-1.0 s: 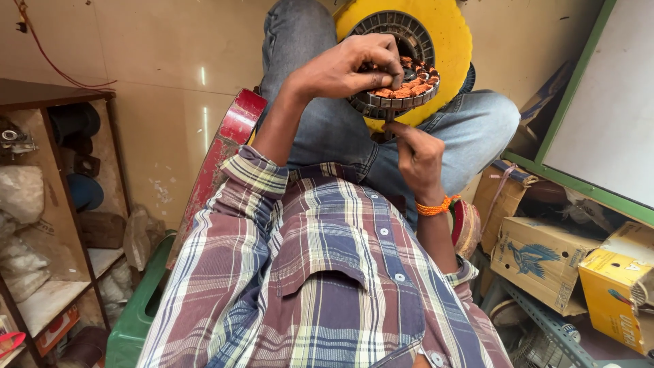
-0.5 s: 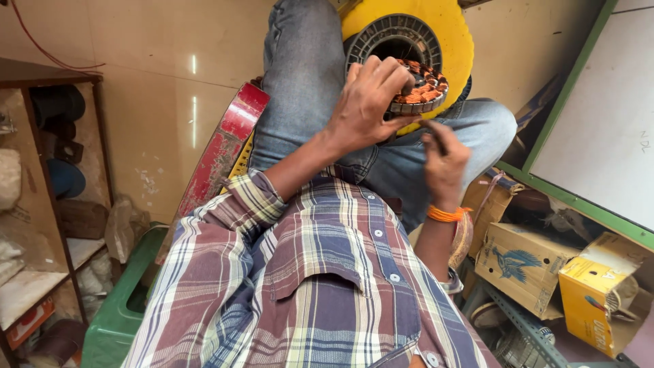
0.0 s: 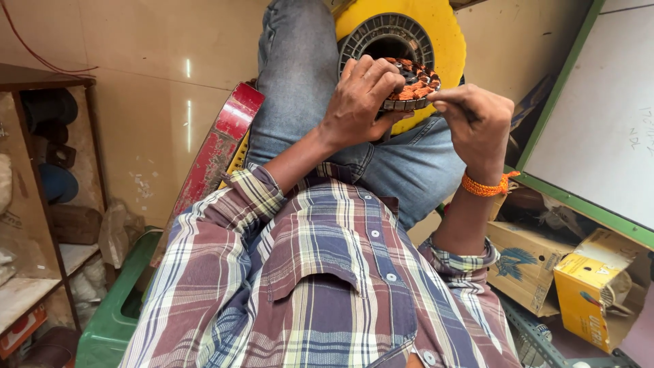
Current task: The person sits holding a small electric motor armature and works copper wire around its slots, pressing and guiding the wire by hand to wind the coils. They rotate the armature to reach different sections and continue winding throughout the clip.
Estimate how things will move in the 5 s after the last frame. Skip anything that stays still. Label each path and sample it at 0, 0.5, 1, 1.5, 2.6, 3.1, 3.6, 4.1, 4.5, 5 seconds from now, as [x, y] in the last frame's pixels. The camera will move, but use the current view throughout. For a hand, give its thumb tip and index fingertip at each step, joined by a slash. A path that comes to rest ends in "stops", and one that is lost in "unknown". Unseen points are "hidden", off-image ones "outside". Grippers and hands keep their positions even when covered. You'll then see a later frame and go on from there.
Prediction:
left hand: [407, 116]/[401, 84] [410, 115]/[403, 83] [413, 77]/[411, 63] [385, 86]/[391, 82] [414, 116]/[411, 85] [406, 110]/[404, 81] [400, 109]/[400, 85] [408, 110]/[405, 86] [407, 108]/[403, 86] [417, 58]/[416, 40]
right hand: [436, 98]/[436, 93] [426, 66]/[422, 62] [415, 58]/[434, 60] [392, 121]/[399, 117] [419, 118]/[421, 122] [416, 118]/[417, 121] [426, 124]/[434, 124] [422, 80]/[434, 83] [418, 59]/[426, 62] [421, 46]/[431, 45]

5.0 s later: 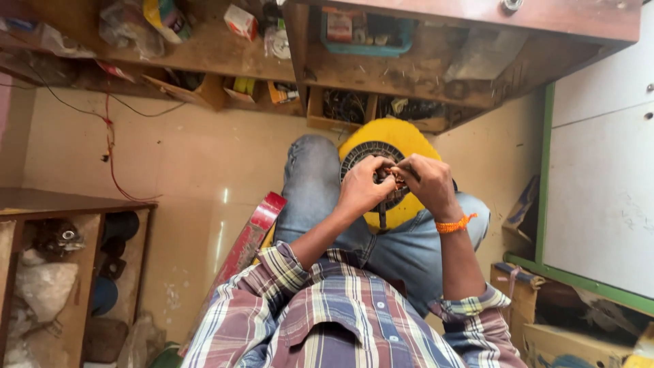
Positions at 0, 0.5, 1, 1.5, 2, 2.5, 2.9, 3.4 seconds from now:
left hand: [395, 176]/[393, 165] [368, 191]/[372, 190] [372, 200]/[373, 188] [389, 193]/[385, 174] [381, 210]/[380, 191] [383, 208]/[382, 188] [385, 206]/[383, 186] [391, 186]/[388, 174]
right hand: [395, 168]/[402, 167] [391, 211]/[395, 204] [384, 219]/[382, 218] [414, 201]/[416, 196] [419, 218]/[421, 216] [404, 194]/[407, 195] [393, 175]/[397, 176] [386, 174]/[402, 173]

